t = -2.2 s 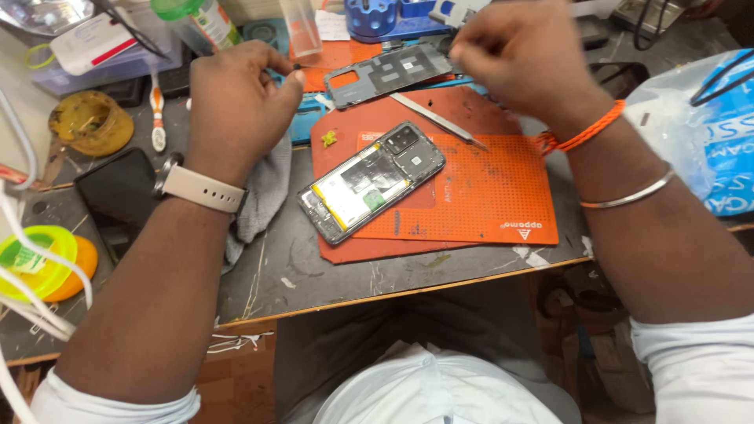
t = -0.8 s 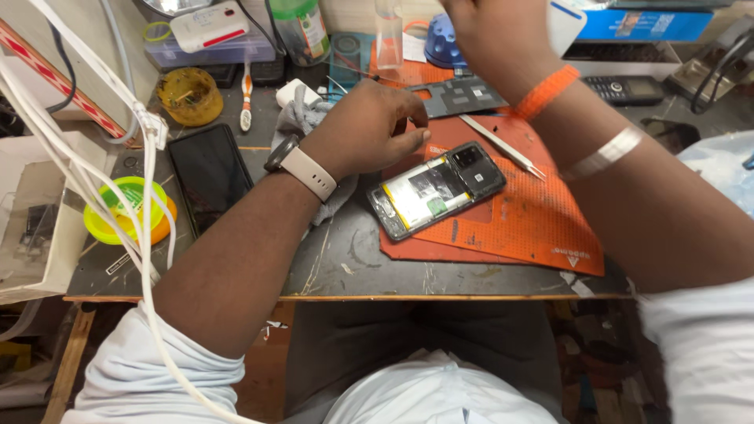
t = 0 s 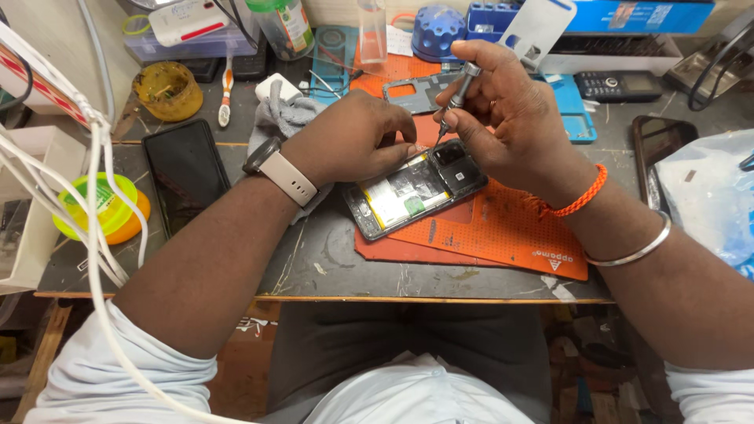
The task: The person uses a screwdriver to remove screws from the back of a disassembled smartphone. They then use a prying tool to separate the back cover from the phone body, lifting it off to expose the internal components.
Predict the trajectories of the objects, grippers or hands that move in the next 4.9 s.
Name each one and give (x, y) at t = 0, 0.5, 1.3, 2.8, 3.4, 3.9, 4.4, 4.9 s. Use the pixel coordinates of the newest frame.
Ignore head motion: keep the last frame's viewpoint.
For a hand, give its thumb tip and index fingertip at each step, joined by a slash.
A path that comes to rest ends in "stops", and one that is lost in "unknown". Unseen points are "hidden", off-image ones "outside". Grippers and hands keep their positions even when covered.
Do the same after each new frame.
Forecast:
grey metal precision screwdriver: (456, 102) (449, 109) (438, 108) (439, 111) (437, 114) (452, 95) (462, 104) (459, 103)
left hand: (414, 155)/(408, 144) (414, 158)/(407, 148) (404, 150)/(408, 147) (399, 132)/(401, 128) (399, 137)/(405, 129) (418, 161)/(411, 143) (398, 144)/(401, 139) (400, 147)/(401, 141)
right hand: (447, 120)/(458, 51) (444, 125)/(446, 55) (436, 119)/(430, 58) (432, 126)/(432, 56) (432, 133)/(434, 56) (446, 111)/(469, 39) (460, 113)/(466, 40) (454, 119)/(455, 49)

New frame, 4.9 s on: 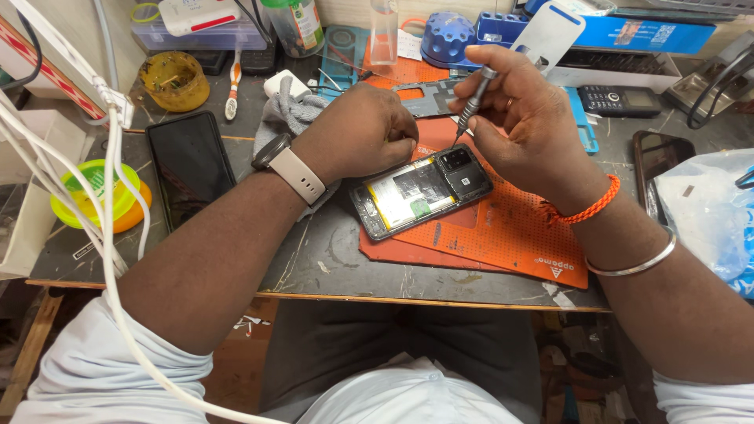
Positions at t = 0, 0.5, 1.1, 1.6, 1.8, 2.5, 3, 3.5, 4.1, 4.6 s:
grey metal precision screwdriver: (471, 106) (469, 109) (494, 96) (491, 103) (475, 128) (470, 136) (470, 144) (472, 148) (470, 146) (471, 141)
right hand: (465, 122)/(470, 52) (455, 125)/(461, 56) (486, 101)/(499, 38) (481, 116)/(486, 53) (474, 142)/(465, 80) (463, 162)/(446, 108) (474, 162)/(452, 114) (477, 150)/(458, 106) (464, 162)/(445, 97) (460, 161)/(450, 83)

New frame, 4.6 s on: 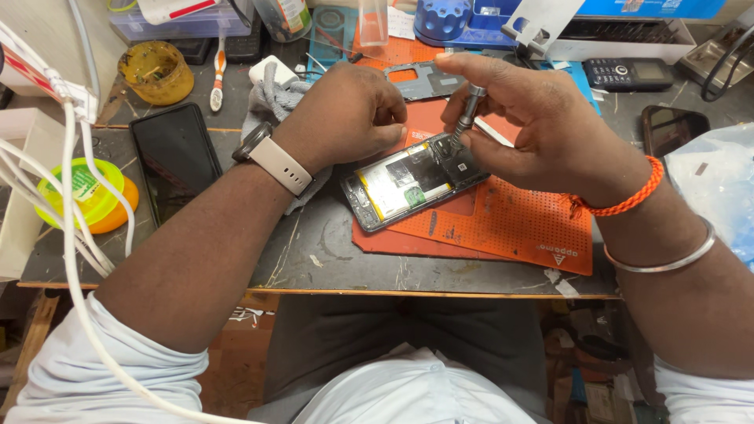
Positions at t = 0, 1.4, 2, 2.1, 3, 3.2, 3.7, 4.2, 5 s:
grey metal precision screwdriver: (464, 122) (468, 126) (475, 110) (476, 98) (490, 129) (484, 135) (481, 139) (475, 140) (467, 154)
left hand: (395, 132)/(394, 122) (399, 133)/(396, 120) (407, 132)/(410, 117) (414, 148)/(416, 128) (391, 121)/(389, 117) (390, 124)/(391, 119) (389, 130)/(389, 123) stops
right hand: (453, 145)/(439, 60) (450, 154)/(441, 87) (465, 136)/(467, 72) (463, 125)/(474, 61) (463, 131)/(494, 96) (458, 139)/(483, 108) (454, 147)/(481, 112) (454, 158)/(464, 114) (455, 180)/(459, 133)

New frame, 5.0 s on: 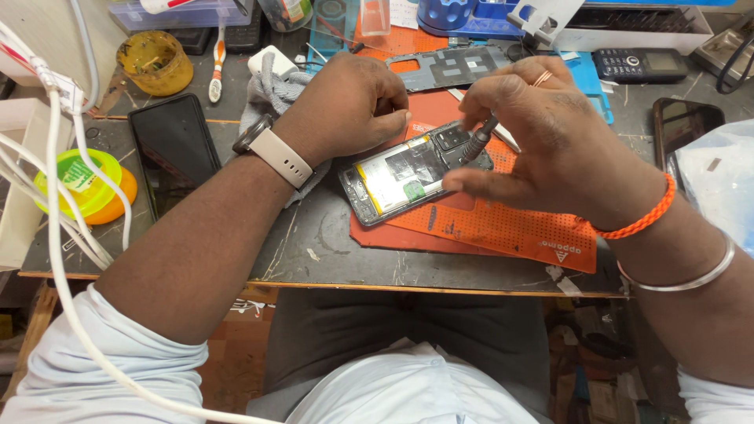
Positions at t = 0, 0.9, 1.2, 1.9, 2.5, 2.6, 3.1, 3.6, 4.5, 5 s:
grey metal precision screwdriver: (477, 143) (479, 138) (479, 137) (492, 120) (494, 121) (492, 120) (494, 117) (499, 118) (512, 90) (535, 110)
left hand: (400, 118)/(395, 110) (407, 101)/(399, 99) (408, 100)/(400, 98) (407, 104)/(402, 97) (433, 146)/(420, 123) (431, 140)/(418, 120) (432, 139)/(417, 121) (441, 164)/(434, 138) (444, 145)/(433, 132) (418, 113)/(392, 114)
right hand: (463, 170)/(469, 121) (466, 160)/(467, 115) (470, 161)/(469, 107) (464, 154)/(477, 85) (473, 137)/(482, 89) (472, 138)/(480, 92) (472, 134)/(484, 87) (475, 128)/(488, 87) (491, 108)/(521, 63) (509, 121)/(530, 93)

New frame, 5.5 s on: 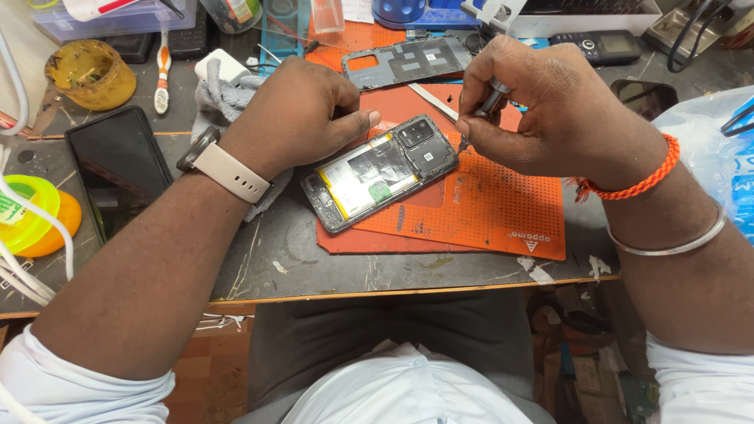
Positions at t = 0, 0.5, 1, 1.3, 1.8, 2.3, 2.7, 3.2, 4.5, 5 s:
grey metal precision screwdriver: (482, 113) (486, 111) (487, 116) (478, 119) (464, 130) (473, 139) (482, 135) (481, 141) (424, 69) (478, 66)
left hand: (373, 117)/(349, 120) (375, 119)/(349, 121) (375, 118)/(350, 120) (372, 119)/(348, 118) (369, 120)/(346, 113) (372, 120)/(355, 109) (373, 120)/(356, 110) (375, 118)/(355, 108) (372, 105)/(362, 106) (361, 111)/(357, 113)
right hand: (463, 127)/(476, 103) (467, 124)/(479, 102) (471, 139)/(478, 105) (468, 130)/(476, 105) (462, 159)/(462, 117) (468, 150)/(469, 120) (479, 159)/(479, 119) (473, 166)/(480, 119) (427, 82)/(445, 57) (468, 65)/(489, 48)

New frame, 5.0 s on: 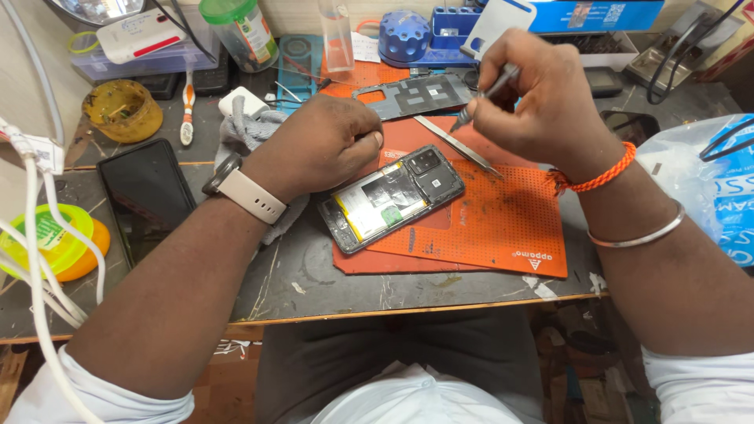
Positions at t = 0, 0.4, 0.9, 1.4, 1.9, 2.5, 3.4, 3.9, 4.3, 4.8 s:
grey metal precision screwdriver: (481, 101) (474, 121) (466, 123) (466, 119) (461, 126) (461, 126) (460, 125) (459, 130) (456, 133) (464, 121)
right hand: (472, 100)/(490, 86) (463, 127)/(480, 109) (453, 135)/(465, 104) (449, 141)/(467, 104) (443, 141)/(452, 112) (448, 136)/(464, 105) (440, 142)/(454, 107) (452, 150)/(456, 112) (442, 156)/(452, 114) (447, 144)/(460, 106)

